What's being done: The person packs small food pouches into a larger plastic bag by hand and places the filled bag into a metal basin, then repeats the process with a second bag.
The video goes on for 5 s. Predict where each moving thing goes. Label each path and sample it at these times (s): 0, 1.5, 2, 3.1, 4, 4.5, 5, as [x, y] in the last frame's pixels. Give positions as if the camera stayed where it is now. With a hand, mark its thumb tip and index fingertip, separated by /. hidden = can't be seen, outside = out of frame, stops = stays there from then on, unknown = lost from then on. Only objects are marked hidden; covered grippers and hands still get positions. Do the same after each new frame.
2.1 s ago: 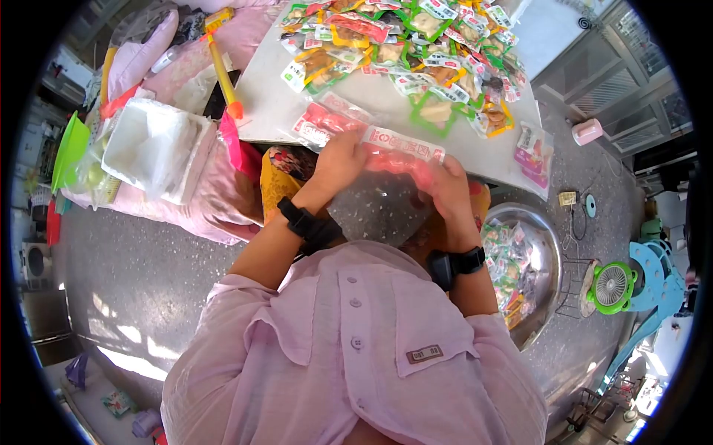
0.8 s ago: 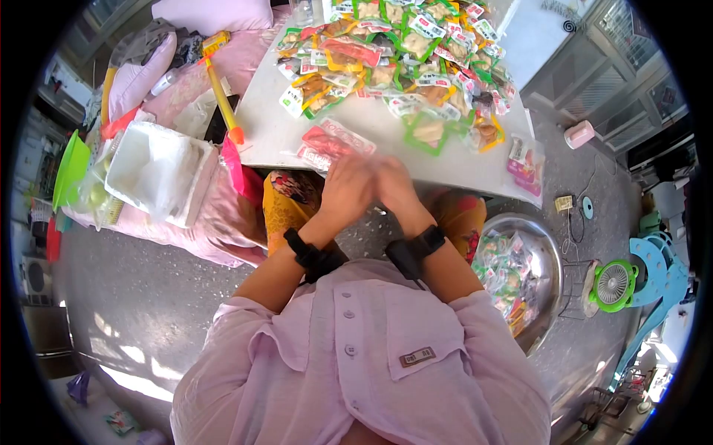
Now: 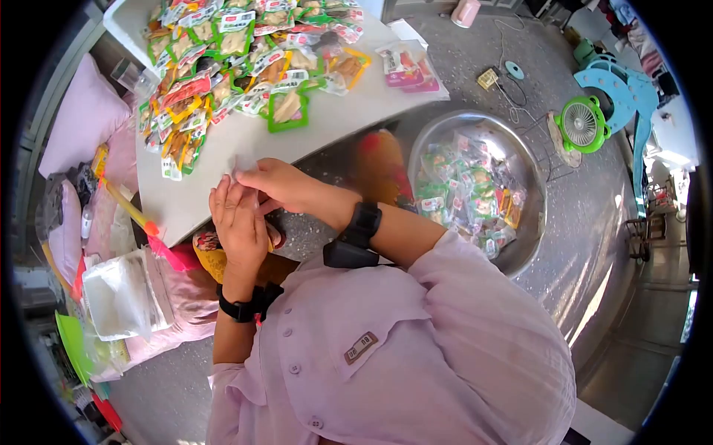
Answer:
clear plastic bag with red pouches: [239, 178] [482, 247] [474, 243] [512, 238] hidden hidden hidden
clear plastic bag: hidden hidden hidden hidden hidden [121, 300] [119, 259]
left hand: [252, 204]/[253, 189] [280, 251]/[277, 243] [279, 253]/[276, 245] [277, 251]/[274, 242] [131, 295]/[120, 297] [137, 306]/[138, 312] [138, 256]/[140, 269]
right hand: [240, 172]/[237, 181] [498, 248]/[497, 246] [492, 248]/[492, 249] [482, 230]/[482, 231] [394, 143]/[396, 133] [394, 144]/[394, 135] [361, 131]/[360, 122]

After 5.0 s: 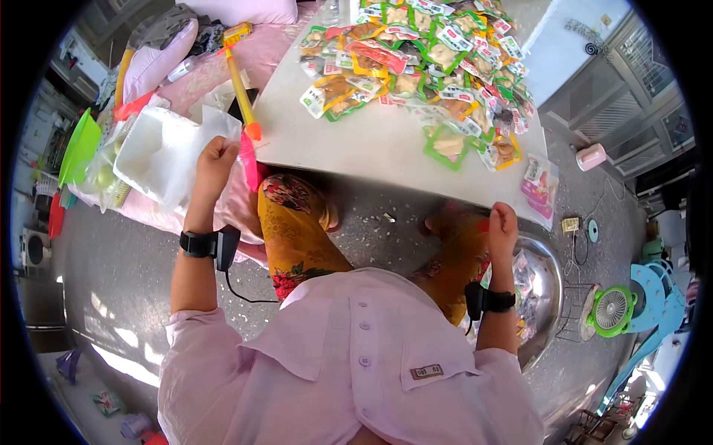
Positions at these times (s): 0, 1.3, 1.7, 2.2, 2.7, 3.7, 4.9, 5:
clear plastic bag: [216, 131] [353, 147] [347, 150] [346, 151] [348, 152] [374, 153] [363, 147] [362, 146]
green food pouch: [450, 142] [450, 142] [447, 144] [441, 148] [430, 178] [394, 154] [377, 145] [376, 145]
left hand: [237, 146]/[229, 157] [373, 158]/[369, 157] [384, 172]/[379, 169] [387, 174]/[380, 171] [388, 172]/[382, 170] [400, 181]/[401, 174] [387, 181]/[391, 166] [387, 182]/[391, 167]
right hand: [493, 212]/[496, 205] [404, 155]/[408, 146] [459, 134]/[470, 122] [460, 148]/[462, 142] [451, 178]/[450, 172] [415, 166]/[407, 170] [438, 150]/[443, 147] [444, 150]/[449, 147]

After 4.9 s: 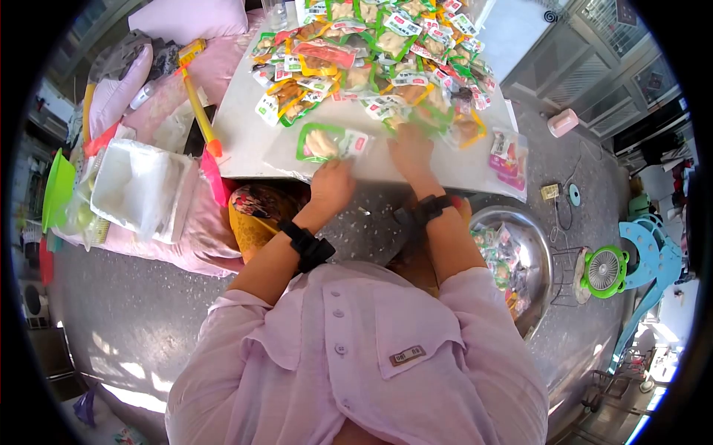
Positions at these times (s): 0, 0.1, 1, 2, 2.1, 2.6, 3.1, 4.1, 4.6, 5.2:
green food pouch: [403, 121] [403, 121] [390, 177] [394, 172] [394, 174] [389, 171] [383, 170] [311, 161] stops
left hand: [348, 177]/[350, 162] [348, 178]/[350, 162] [380, 193]/[382, 169] [347, 177]/[342, 170] [343, 177]/[339, 173] [347, 178]/[342, 177] [345, 174]/[341, 172] [347, 184]/[348, 177] stops
right hand: [395, 138]/[401, 134] [403, 138]/[408, 134] [405, 167]/[400, 166] [422, 179]/[417, 170] [422, 179]/[416, 170] [415, 179]/[411, 170] [405, 174]/[400, 166] [349, 167]/[345, 175] [411, 125]/[414, 122] [425, 136]/[426, 136]

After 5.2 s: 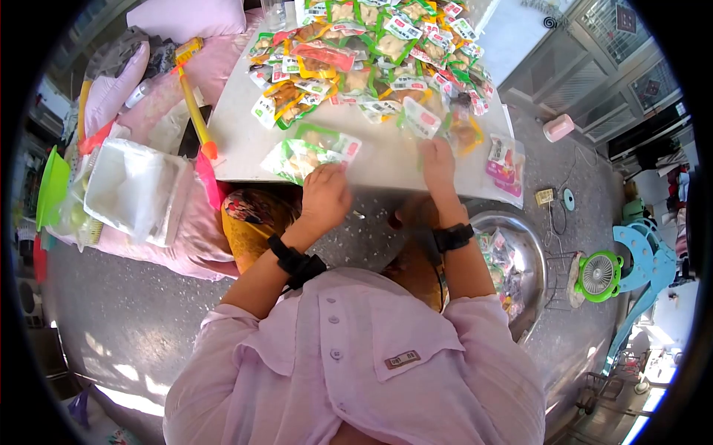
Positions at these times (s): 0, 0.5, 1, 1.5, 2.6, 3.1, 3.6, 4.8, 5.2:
clear plastic bag: [312, 156] [310, 161] [310, 161] [312, 158] [318, 163] [322, 163] [327, 166] [518, 228] [501, 288]
green food pouch: [423, 122] [379, 195] [383, 189] [393, 187] [345, 173] [328, 161] [329, 163] [516, 233] [513, 282]
left hand: [345, 188]/[344, 181] [371, 196]/[376, 185] [375, 192]/[375, 186] [347, 184]/[343, 178] [362, 197]/[355, 186] [356, 195]/[356, 188] [355, 209]/[362, 192] [316, 221]/[316, 205] [314, 235]/[316, 224]
right hand: [424, 143]/[425, 142] [405, 171]/[399, 171] [412, 202]/[406, 191] [417, 197]/[415, 189] [371, 177]/[371, 172] [366, 174]/[362, 168] [386, 173]/[387, 167] [537, 234]/[530, 233] [502, 290]/[502, 293]

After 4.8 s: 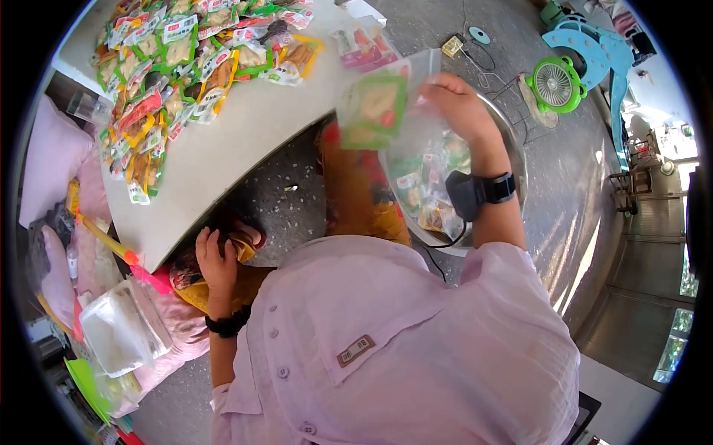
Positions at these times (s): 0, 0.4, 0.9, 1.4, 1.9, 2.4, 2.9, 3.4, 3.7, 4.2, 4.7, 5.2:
clear plastic bag: [384, 102] [455, 160] [486, 176] [492, 180] hidden hidden hidden hidden hidden hidden hidden hidden
green food pouch: [375, 111] [445, 150] [480, 173] [486, 176] hidden hidden hidden hidden hidden hidden hidden hidden
clear plastic bag: hidden hidden hidden hidden hidden hidden [106, 318] [165, 212] [169, 199] [177, 195] stops
yellow food pouch: [210, 86] [210, 86] [210, 86] [210, 86] [210, 86] [210, 86] [210, 86] [210, 86] [210, 86] [211, 82] [237, 95] [248, 122]
left hand: [227, 243]/[216, 232] [244, 250]/[238, 240] [248, 251]/[243, 243] [246, 250]/[241, 242] [186, 272]/[175, 265] [126, 329]/[117, 332] [120, 317]/[121, 318] [187, 208]/[177, 201] [190, 202]/[180, 195] [203, 189]/[197, 182] [210, 190]/[208, 187] [212, 183]/[211, 183]
right hand: [424, 88]/[417, 94] [460, 160]/[464, 162] [496, 181]/[497, 174] [488, 191]/[484, 191] [382, 122]/[384, 114] [342, 138]/[341, 125] [327, 129]/[326, 119] [196, 190]/[199, 178] [195, 181]/[197, 176] [213, 114]/[214, 106] [267, 97]/[263, 90] [276, 105]/[274, 97]

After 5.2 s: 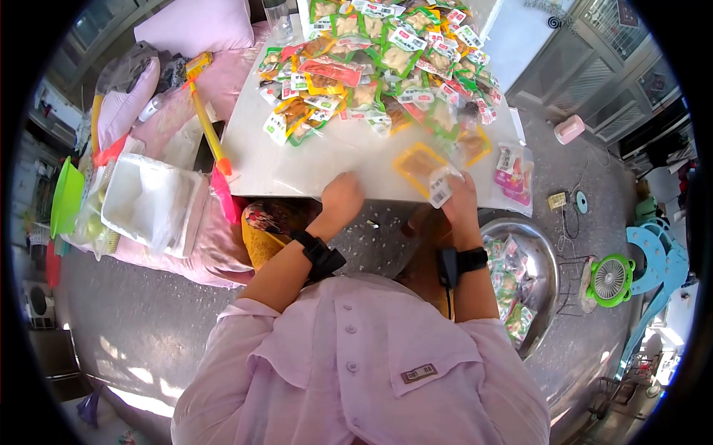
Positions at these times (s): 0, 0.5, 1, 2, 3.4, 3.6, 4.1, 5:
clear plastic bag: [320, 169] [321, 172] [332, 176] [332, 171] [336, 170] stops
yellow food pouch: [427, 172] [400, 187] [373, 180] [348, 166] [349, 165] [351, 164] [349, 162] [348, 158]
yellow food pouch: [471, 146] [471, 146] [471, 146] [471, 146] [464, 160] [430, 177] [408, 182] [335, 181]
left hand: [357, 184]/[354, 183] [363, 181]/[361, 178] [375, 189]/[374, 183] [371, 195]/[370, 190] [365, 200]/[362, 199] [370, 191]/[367, 194] [370, 186]/[369, 187] [378, 199]/[374, 197]
right hand: [448, 176]/[449, 168] [421, 184]/[421, 177] [400, 183]/[401, 178] [426, 165]/[435, 153] [466, 166]/[465, 162] [465, 176]/[460, 171] [440, 185]/[434, 178] [384, 192]/[383, 193]

